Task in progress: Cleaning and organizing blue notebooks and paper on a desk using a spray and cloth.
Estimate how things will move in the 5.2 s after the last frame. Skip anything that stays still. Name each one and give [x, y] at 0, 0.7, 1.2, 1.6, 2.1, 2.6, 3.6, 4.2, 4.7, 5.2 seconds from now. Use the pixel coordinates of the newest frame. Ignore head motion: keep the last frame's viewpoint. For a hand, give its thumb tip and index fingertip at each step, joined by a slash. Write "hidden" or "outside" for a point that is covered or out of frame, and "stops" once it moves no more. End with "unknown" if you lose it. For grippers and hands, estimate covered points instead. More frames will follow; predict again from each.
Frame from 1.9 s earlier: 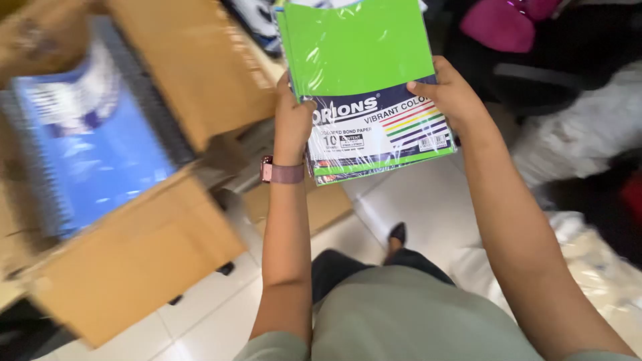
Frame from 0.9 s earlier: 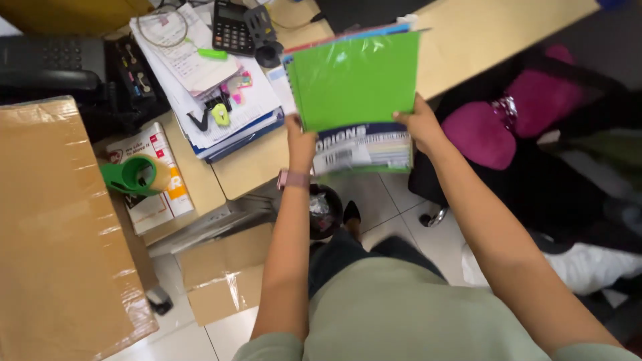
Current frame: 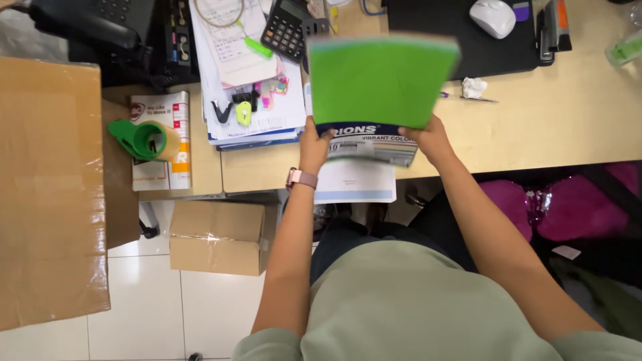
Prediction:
green colored paper packs: [375, 98] [357, 124] [356, 118] [358, 116] [357, 122] [329, 132] [246, 189] stops
stack of blue spiral clear books: [128, 124] [128, 124] [128, 124] [128, 124] [128, 124] [128, 124] [128, 124] [128, 124] [128, 124] [175, 138]
blue spiral clear book: outside outside outside outside outside outside outside outside outside [14, 151]
white booklet with light blue border: [353, 178] [353, 178] [362, 188] [365, 182] [364, 185] [364, 185] [364, 185] hidden hidden hidden
left hand: [334, 132]/[322, 119] [330, 148]/[311, 140] [328, 142]/[308, 132] [328, 138]/[308, 127] [332, 145]/[310, 131] [310, 162]/[288, 137] [100, 175]/[74, 152] [101, 155]/[91, 144] [173, 139]/[166, 128] [182, 118]/[184, 104]
right hand: [402, 134]/[403, 120] [385, 141]/[403, 128] [393, 136]/[405, 122] [397, 126]/[404, 117] [390, 134]/[413, 108] [304, 161]/[291, 125] [100, 155]/[61, 125] [141, 132]/[133, 105] [173, 137]/[196, 142] [193, 119]/[193, 109]

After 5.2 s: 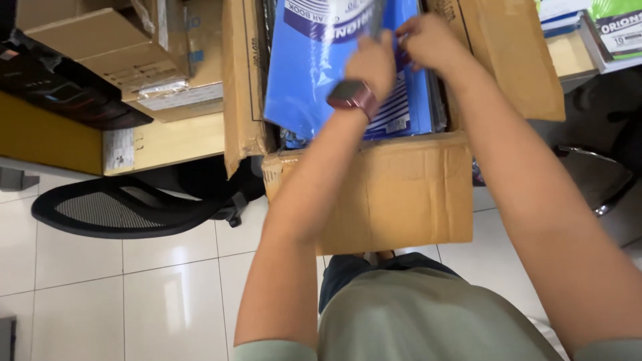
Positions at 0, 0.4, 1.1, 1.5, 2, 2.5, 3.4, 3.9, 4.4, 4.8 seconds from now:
stack of blue spiral clear books: [386, 75] [373, 64] [367, 77] [367, 77] [349, 84] [345, 71] [376, 65] [385, 58] stops
blue spiral clear book: [323, 55] [313, 44] [357, 65] [349, 68] [366, 101] [374, 83] [349, 87] [369, 73] [371, 64] [376, 58]
left hand: [386, 52]/[384, 35] [360, 9]/[356, 12] [299, 65]/[297, 66] [293, 59]/[292, 59] [349, 68]/[345, 55] [301, 64]/[298, 66] [299, 25]/[306, 44] [313, 31]/[310, 53] [315, 9]/[312, 38] [282, 8]/[301, 48]
right hand: [404, 42]/[397, 35] [412, 9]/[415, 17] [404, 60]/[407, 46] [408, 53]/[398, 39] [329, 17]/[339, 3] [379, 44]/[367, 32] [324, 70]/[344, 38] [331, 61]/[347, 29] [327, 59]/[340, 26] [321, 69]/[337, 27]

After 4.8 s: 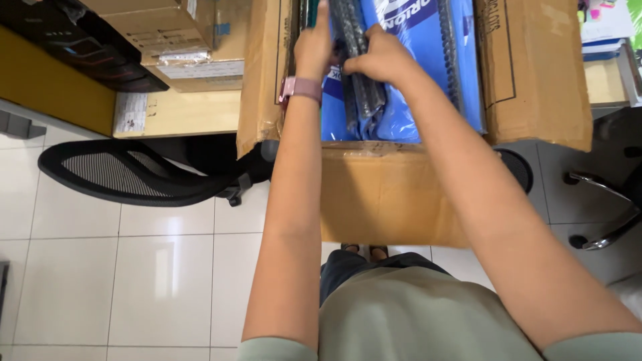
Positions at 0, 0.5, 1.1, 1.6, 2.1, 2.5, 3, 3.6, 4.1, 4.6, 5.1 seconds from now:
stack of blue spiral clear books: [411, 70] [405, 74] [400, 76] [382, 76] [372, 79] [374, 77] [320, 71] [341, 73] [448, 91] [628, 158] outside
blue spiral clear book: [419, 60] [409, 65] [401, 68] [387, 69] [378, 69] [382, 68] [329, 61] [346, 63] [468, 87] outside outside
left hand: [322, 2]/[330, 46] [331, 9]/[329, 43] [358, 56]/[341, 73] [344, 53]/[331, 77] [343, 52]/[327, 67] [332, 68]/[328, 70] [270, 51]/[263, 51] [294, 68]/[285, 68] [373, 44]/[357, 22] [553, 115]/[540, 87] [641, 139]/[627, 125]
right hand: [348, 68]/[371, 32] [336, 88]/[352, 29] [416, 63]/[457, 29] [415, 63]/[466, 22] [387, 84]/[415, 48] [411, 67]/[464, 37] [354, 79]/[387, 61] [383, 66]/[373, 73] [536, 75]/[530, 73] outside outside

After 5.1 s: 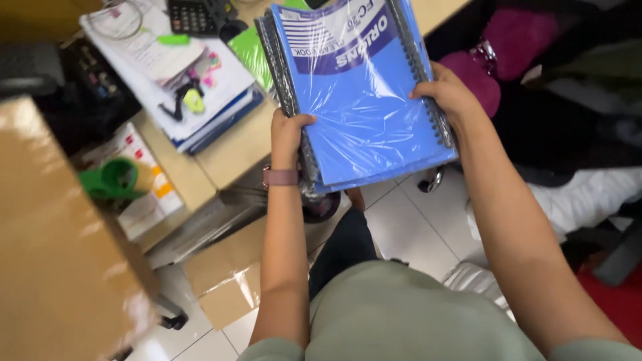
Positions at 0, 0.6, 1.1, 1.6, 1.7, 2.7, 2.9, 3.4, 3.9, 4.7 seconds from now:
stack of blue spiral clear books: [359, 90] outside outside outside stops
blue spiral clear book: [361, 82] outside outside outside stops
left hand: [311, 119]/[305, 110] [317, 46]/[298, 39] [307, 39]/[293, 43] [331, 11]/outside outside outside outside outside outside outside
right hand: [414, 94]/[407, 69] outside outside outside outside outside outside outside outside outside

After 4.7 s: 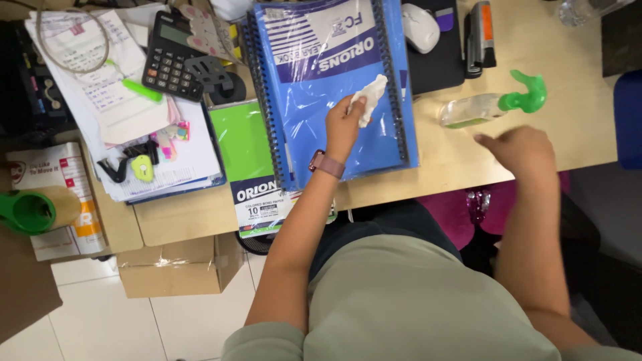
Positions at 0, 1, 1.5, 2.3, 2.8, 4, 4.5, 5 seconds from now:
blue spiral clear book: [329, 90] [319, 76] [321, 78] [318, 79] [315, 79] [321, 106] [343, 119] [332, 106]
crumpled white wipe: [369, 98] [304, 37] [287, 22] [347, 115] [342, 144] [383, 126] [356, 86] [359, 18]
left hand: [363, 99]/[368, 96] [297, 115]/[280, 94] [295, 116]/[271, 99] [323, 111]/[304, 86] [313, 110]/[300, 86] [384, 143]/[369, 116] [280, 121]/[276, 114] [265, 123]/[254, 134]
right hand: [481, 136]/[508, 137] [318, 63]/[308, 39] [310, 51]/[288, 30] [369, 131]/[344, 121] [359, 163]/[340, 148] [375, 109]/[375, 110] [369, 94]/[362, 87] [330, 55]/[329, 24]

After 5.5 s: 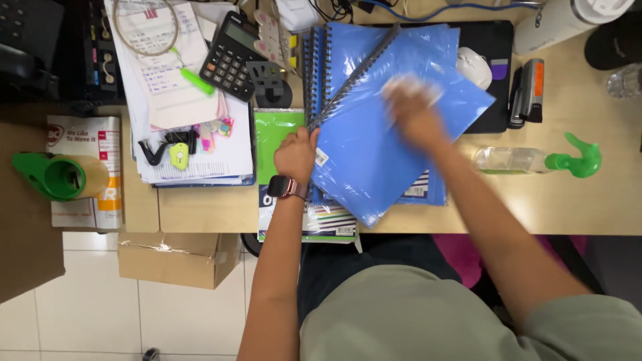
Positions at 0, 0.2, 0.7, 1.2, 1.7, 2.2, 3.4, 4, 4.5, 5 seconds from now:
blue spiral clear book: [396, 125] [391, 126] [385, 125] [390, 128] [416, 142] [435, 138] [177, 132] stops
crumpled white wipe: [409, 90] [406, 86] [445, 89] [431, 120] [410, 131] [459, 125] [375, 134] [397, 157] [378, 146] [389, 157]
left hand: [317, 130]/[303, 138] [314, 128]/[298, 134] [362, 138]/[357, 112] [357, 138]/[345, 109] [356, 144]/[373, 132] [338, 76]/[352, 81] [325, 129]/[334, 115] [388, 148]/[394, 150] [372, 134]/[365, 136] [377, 137]/[370, 138]
right hand: [394, 108]/[392, 98] [384, 109]/[382, 88] [437, 115]/[422, 90] [427, 142]/[412, 124] [406, 150]/[399, 132] [489, 140]/[479, 135] [392, 119]/[380, 114] [421, 132]/[416, 123] [483, 117]/[412, 112] [406, 142]/[410, 134]

